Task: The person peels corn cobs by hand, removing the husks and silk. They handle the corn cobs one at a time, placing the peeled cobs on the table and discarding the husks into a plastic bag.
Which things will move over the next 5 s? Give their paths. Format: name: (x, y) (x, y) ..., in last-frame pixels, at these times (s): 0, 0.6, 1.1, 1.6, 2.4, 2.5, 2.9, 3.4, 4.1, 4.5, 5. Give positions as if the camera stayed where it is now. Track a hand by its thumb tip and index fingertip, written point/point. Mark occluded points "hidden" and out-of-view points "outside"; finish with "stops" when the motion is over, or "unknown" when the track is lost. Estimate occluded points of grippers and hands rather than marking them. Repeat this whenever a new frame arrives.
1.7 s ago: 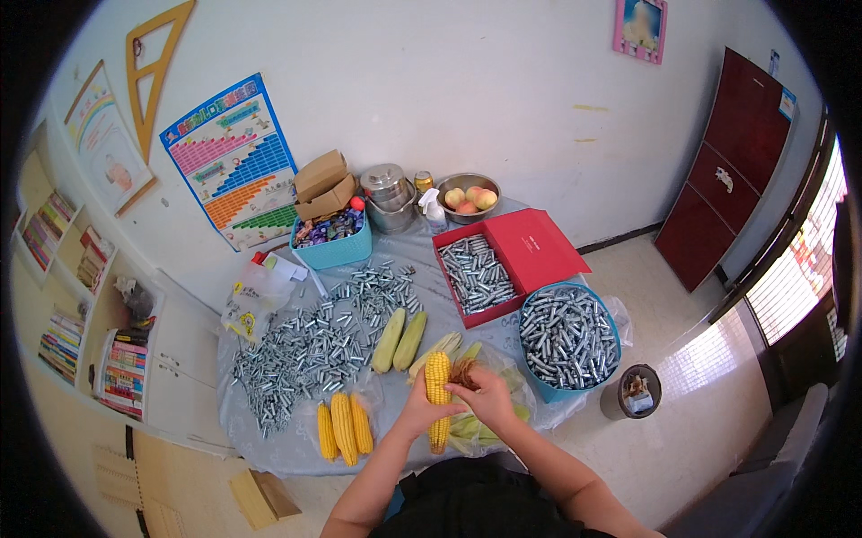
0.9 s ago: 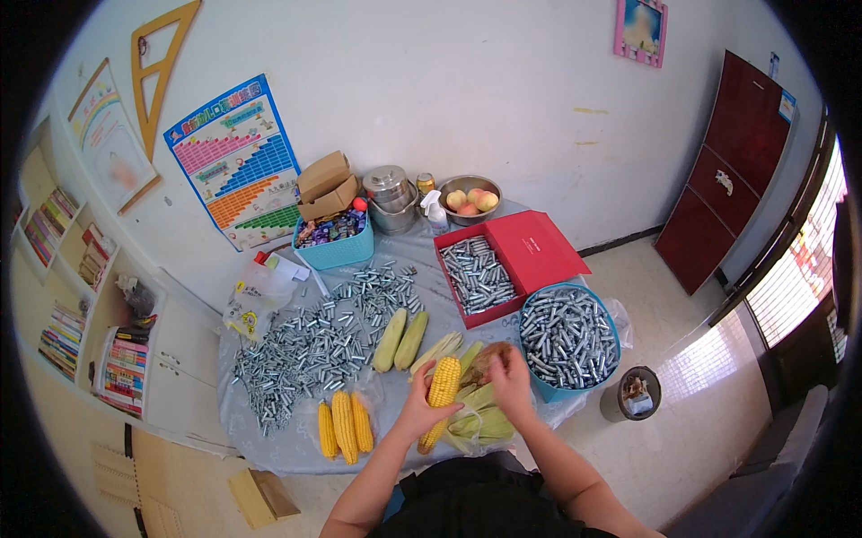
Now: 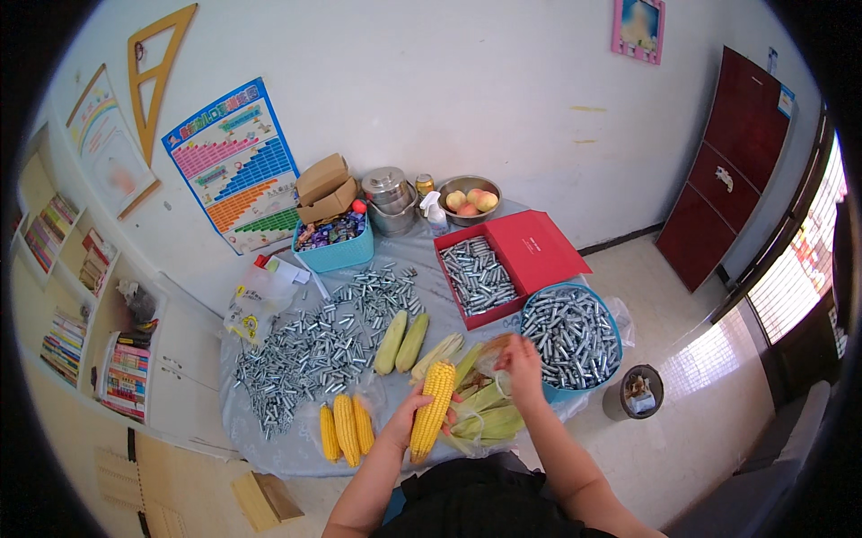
peeled yellow corn cob: (432, 409) (444, 410) (447, 390) (439, 385) (451, 397) (451, 395) (439, 379) (422, 374) (314, 401) (332, 427) (328, 430)
clump of brown corn silk: (496, 351) (491, 362) (468, 376) (527, 342) (474, 374) (490, 362) (501, 365) (469, 396) (503, 379) (488, 388) (478, 382)
left hand: (429, 397)/(447, 380) (447, 406)/(449, 378) (461, 403)/(440, 364) (452, 401)/(424, 355) (452, 407)/(455, 358) (453, 407)/(454, 358) (434, 377)/(435, 359) (398, 365)/(419, 351) (320, 394)/(307, 386) (343, 425)/(327, 419) (395, 415)/(391, 407)
right hand: (505, 344)/(497, 346) (492, 358)/(487, 360) (456, 397)/(468, 388) (512, 348)/(517, 349) (471, 386)/(478, 380) (486, 370)/(493, 367) (496, 367)/(489, 365) (464, 403)/(462, 409) (499, 376)/(495, 378) (488, 398)/(495, 393) (491, 401)/(490, 396)

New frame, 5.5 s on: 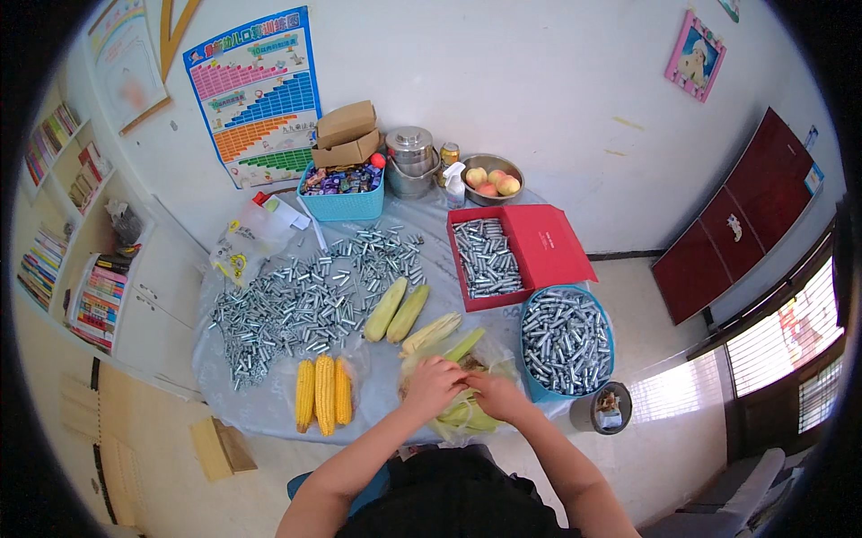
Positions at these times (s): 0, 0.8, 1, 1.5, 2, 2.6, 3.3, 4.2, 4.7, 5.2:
corn cob in green husk: (407, 313) (407, 313) (407, 313) (407, 313) (407, 313) (407, 313) (410, 303) (470, 359) (473, 362) (478, 369)
left hand: (460, 385)/(461, 377) (459, 376)/(456, 369) (454, 377)/(452, 366) (458, 388)/(468, 366) (451, 386)/(467, 354) (440, 333)/(437, 320) (412, 325)/(399, 313) (458, 387)/(454, 367) (467, 387)/(453, 372) (470, 389)/(454, 375)
right hand: (476, 397)/(467, 379) (511, 359)/(487, 358) (529, 355)/(505, 354) (483, 389)/(481, 375) (477, 392)/(476, 371) (484, 394)/(480, 379) (482, 394)/(483, 374) (503, 348)/(497, 348) (500, 348)/(496, 349) (502, 364)/(500, 358)

